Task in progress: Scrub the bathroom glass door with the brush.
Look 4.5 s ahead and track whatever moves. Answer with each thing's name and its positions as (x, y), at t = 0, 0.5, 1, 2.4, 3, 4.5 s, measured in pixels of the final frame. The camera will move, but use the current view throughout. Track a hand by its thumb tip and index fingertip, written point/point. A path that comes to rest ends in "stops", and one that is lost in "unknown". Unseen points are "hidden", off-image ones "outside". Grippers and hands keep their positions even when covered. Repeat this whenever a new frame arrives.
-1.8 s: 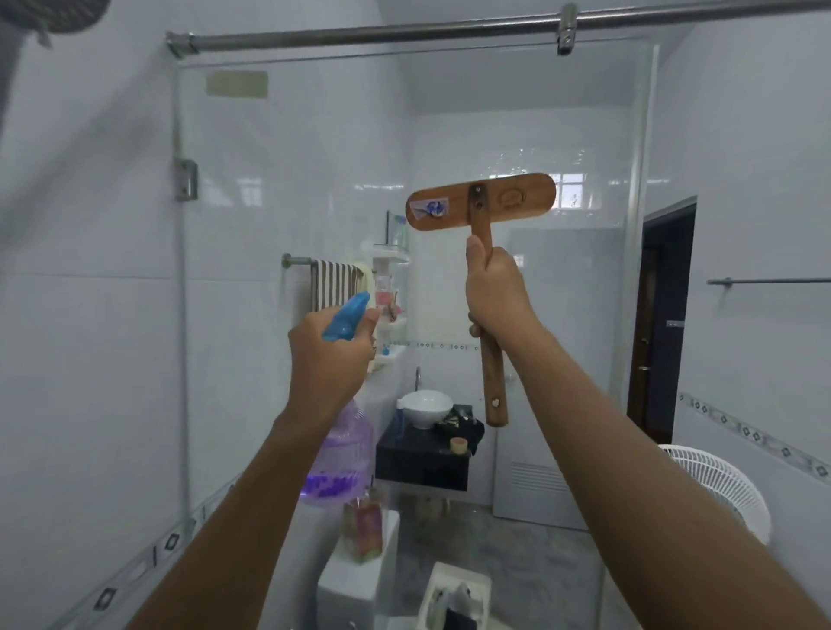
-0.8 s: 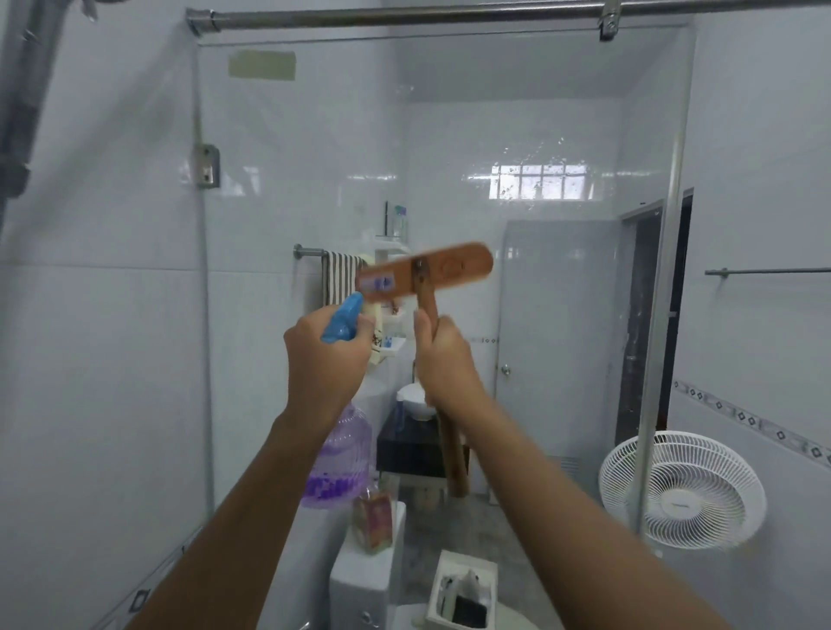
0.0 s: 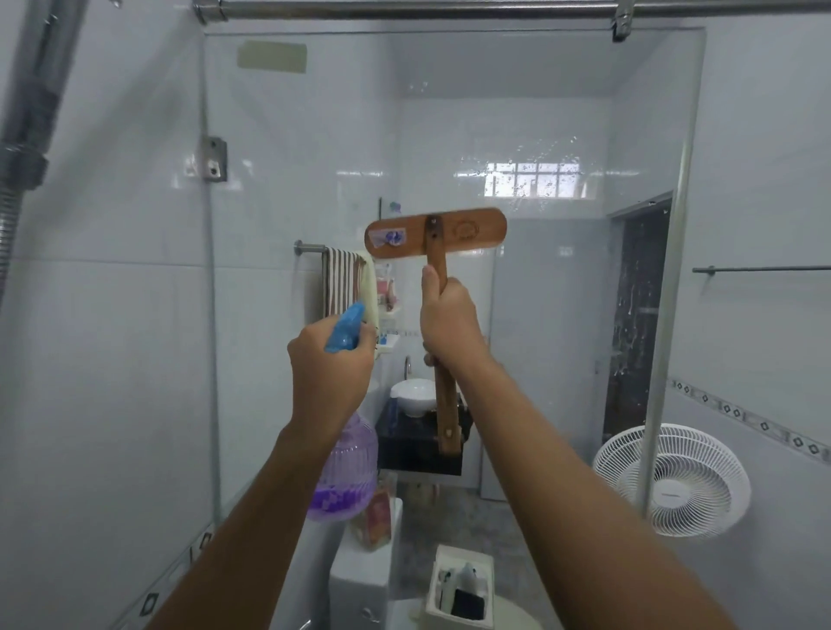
wooden scrub brush: (436, 255) (452, 247) (489, 312) (511, 399) (538, 402) (650, 319)
purple spray bottle with blue nozzle: (345, 439) (341, 444) (371, 433) (415, 431) (440, 441) (556, 446)
left hand: (372, 318)/(356, 320) (368, 323)/(355, 325) (397, 319)/(394, 332) (453, 317)/(441, 330) (475, 327)/(466, 342) (585, 325)/(566, 335)
right hand: (429, 263)/(419, 291) (446, 254)/(435, 285) (484, 327)/(474, 354) (505, 418)/(494, 438) (535, 420)/(523, 444) (645, 332)/(629, 363)

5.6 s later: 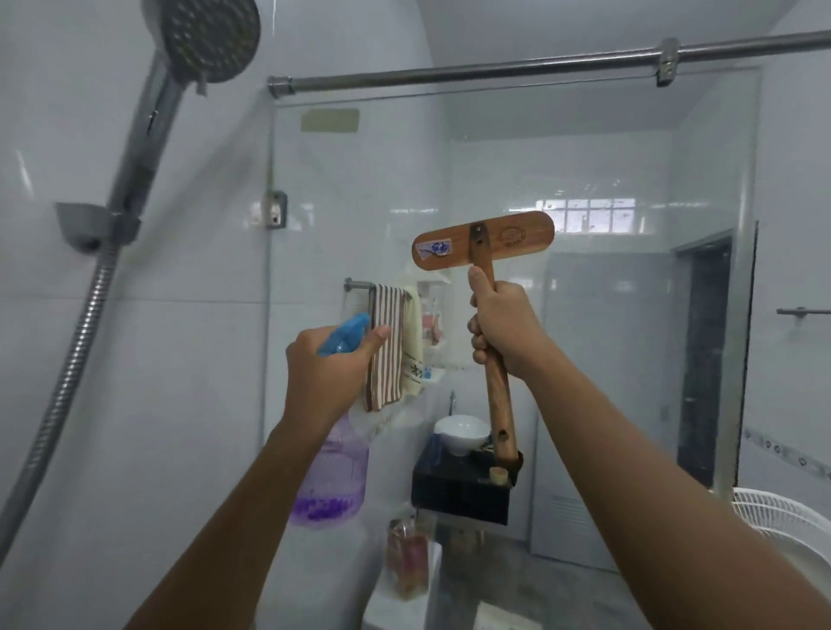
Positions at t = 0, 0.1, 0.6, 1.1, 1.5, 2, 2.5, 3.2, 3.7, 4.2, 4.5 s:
wooden scrub brush: (483, 260) (472, 258) (434, 253) (413, 253) (386, 403) (389, 352) (427, 327) (510, 392) (441, 242) (386, 240) (357, 236)
purple spray bottle with blue nozzle: (334, 448) (324, 447) (298, 428) (288, 429) (268, 448) (271, 461) (294, 467) (360, 480) (286, 437) (232, 431) (224, 425)
left hand: (382, 324)/(367, 345) (381, 325)/(364, 343) (346, 315)/(332, 332) (344, 314)/(328, 337) (311, 328)/(299, 345) (318, 341)/(304, 360) (341, 345)/(327, 363) (408, 358)/(390, 374) (315, 321)/(305, 337) (280, 316)/(264, 339) (271, 309)/(256, 332)
right hand: (476, 267)/(471, 300) (465, 262)/(460, 297) (428, 258)/(424, 293) (407, 259)/(403, 292) (372, 420)/(363, 442) (376, 364)/(372, 399) (416, 339)/(409, 375) (496, 404)/(487, 441) (435, 245)/(428, 278) (377, 245)/(377, 277) (348, 240)/(348, 271)

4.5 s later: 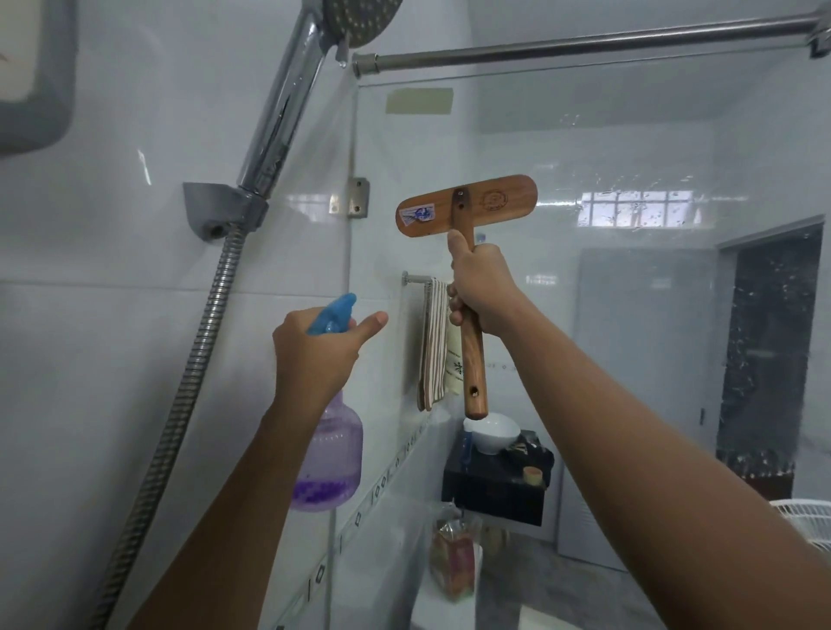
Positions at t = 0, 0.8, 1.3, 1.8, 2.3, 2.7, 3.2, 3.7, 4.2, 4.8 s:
wooden scrub brush: (464, 227) (408, 289) (409, 341) (430, 418) (474, 381) (431, 362) (404, 554) (406, 530) (414, 496) (413, 525)
purple spray bottle with blue nozzle: (330, 431) (308, 442) (310, 444) (311, 466) (335, 626) (328, 628) outside outside outside outside
left hand: (376, 306)/(355, 330) (348, 313)/(330, 341) (348, 317)/(333, 340) (346, 339)/(333, 358) (377, 495)/(362, 517) (377, 500)/(364, 507) (352, 500)/(337, 514) (343, 518)/(334, 540) (351, 529)/(347, 547) (352, 532)/(351, 546)
right hand: (454, 231)/(450, 265) (400, 300)/(395, 336) (400, 352)/(399, 386) (410, 436)/(403, 464) (468, 390)/(455, 421) (437, 370)/(422, 405) (401, 575)/(382, 601) (405, 553)/(388, 586) (411, 520)/(400, 551) (414, 550)/(402, 582)

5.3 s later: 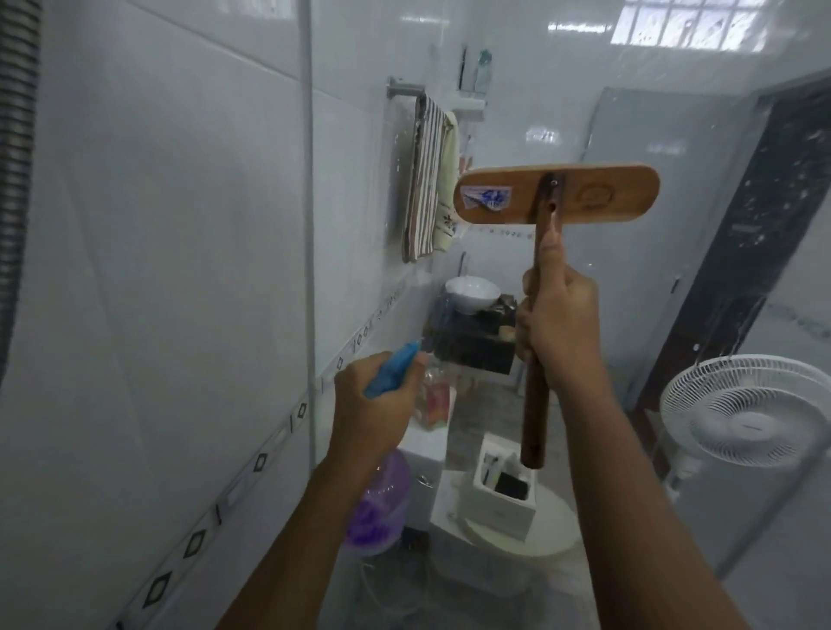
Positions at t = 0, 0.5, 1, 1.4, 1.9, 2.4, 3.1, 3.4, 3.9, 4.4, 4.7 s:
wooden scrub brush: (549, 218) (557, 222) (547, 227) (520, 399) (572, 430) (741, 350) outside outside (725, 462) outside outside
purple spray bottle with blue nozzle: (379, 478) (407, 474) (413, 480) (414, 490) (473, 510) (597, 534) (681, 548) (695, 544) (707, 559) (759, 590) (784, 584)
left hand: (423, 355)/(417, 377) (471, 349)/(453, 369) (457, 334)/(450, 376) (461, 360)/(448, 377) (517, 377)/(501, 394) (625, 405)/(609, 413) (729, 404)/(694, 422) (738, 396)/(707, 417) (731, 408)/(714, 423) (785, 441)/(753, 449) (812, 442)/(791, 444)
right hand: (551, 235)/(524, 288) (564, 234)/(539, 289) (553, 237)/(532, 294) (518, 418)/(493, 448) (573, 451)/(539, 481) (741, 372)/(698, 416) outside outside (738, 488)/(706, 523) outside outside/(809, 522)

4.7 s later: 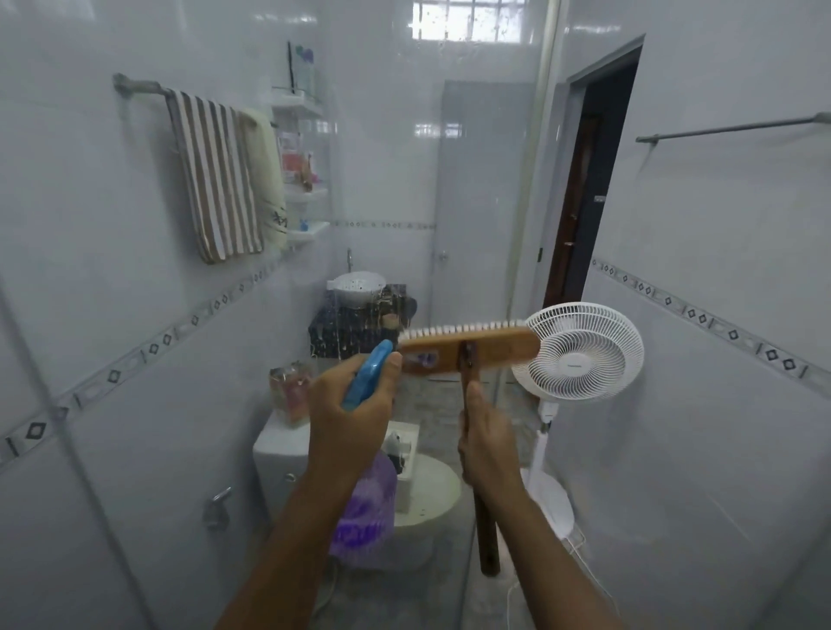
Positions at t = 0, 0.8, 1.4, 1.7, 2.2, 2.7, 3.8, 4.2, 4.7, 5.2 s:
wooden scrub brush: (470, 370) (512, 201) (512, 177) (478, 326) (472, 224) (414, 242) (231, 368) (207, 73) (276, 408) outside
purple spray bottle with blue nozzle: (366, 481) (384, 457) (387, 446) (379, 448) (374, 442) (314, 443) (92, 399) (96, 398) (148, 472) outside
left hand: (395, 360)/(394, 366) (411, 335)/(410, 355) (445, 317)/(427, 339) (424, 312)/(410, 333) (403, 310)/(395, 320) (348, 307)/(342, 324) (143, 266)/(127, 295) (135, 262)/(135, 275) (153, 365)/(158, 383) outside
right hand: (470, 386)/(456, 429) (510, 212)/(493, 268) (516, 181)/(498, 240) (477, 342)/(468, 388) (472, 242)/(460, 296) (415, 255)/(405, 306) (239, 385)/(237, 426) (209, 76)/(223, 149) (280, 430)/(269, 443) outside

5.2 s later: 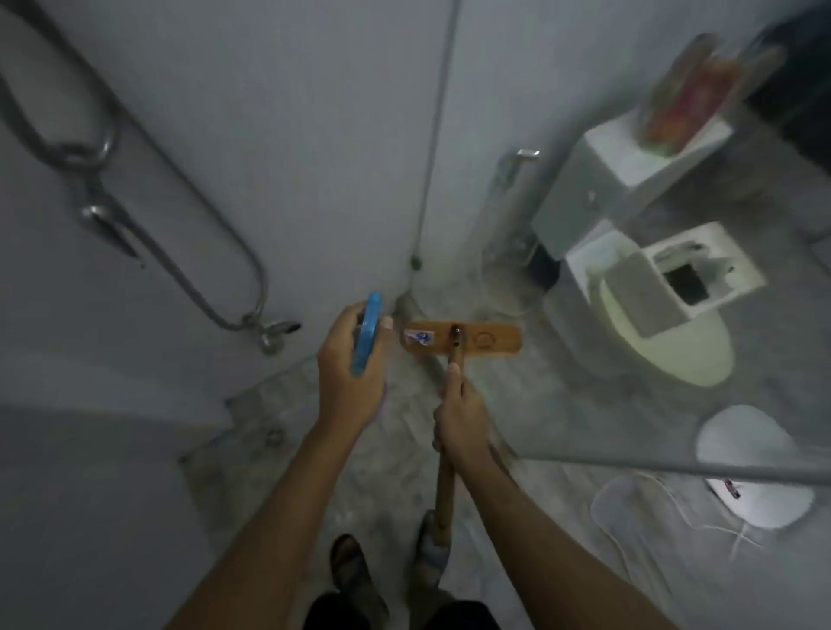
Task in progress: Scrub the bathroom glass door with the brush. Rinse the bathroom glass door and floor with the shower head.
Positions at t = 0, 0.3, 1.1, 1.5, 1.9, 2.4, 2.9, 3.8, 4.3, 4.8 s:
wooden scrub brush: (456, 356) (369, 436) (355, 455) (354, 463) (332, 486) hidden hidden hidden hidden hidden
purple spray bottle with blue nozzle: (367, 340) (309, 447) (323, 490) (323, 494) (298, 514) hidden hidden hidden hidden hidden
flexible metal shower hose: (58, 149) (58, 149) (58, 149) (58, 149) (58, 149) (58, 149) (58, 149) hidden hidden (164, 153)
left hand: (385, 320)/(384, 317) (322, 432)/(318, 427) (328, 481)/(312, 476) (343, 498)/(314, 485) (284, 478)/(263, 463) outside unknown
right hand: (455, 366)/(444, 400) (368, 452)/(373, 459) (358, 463)/(361, 467) (358, 473)/(362, 471) (322, 437)/(326, 431) outside unknown

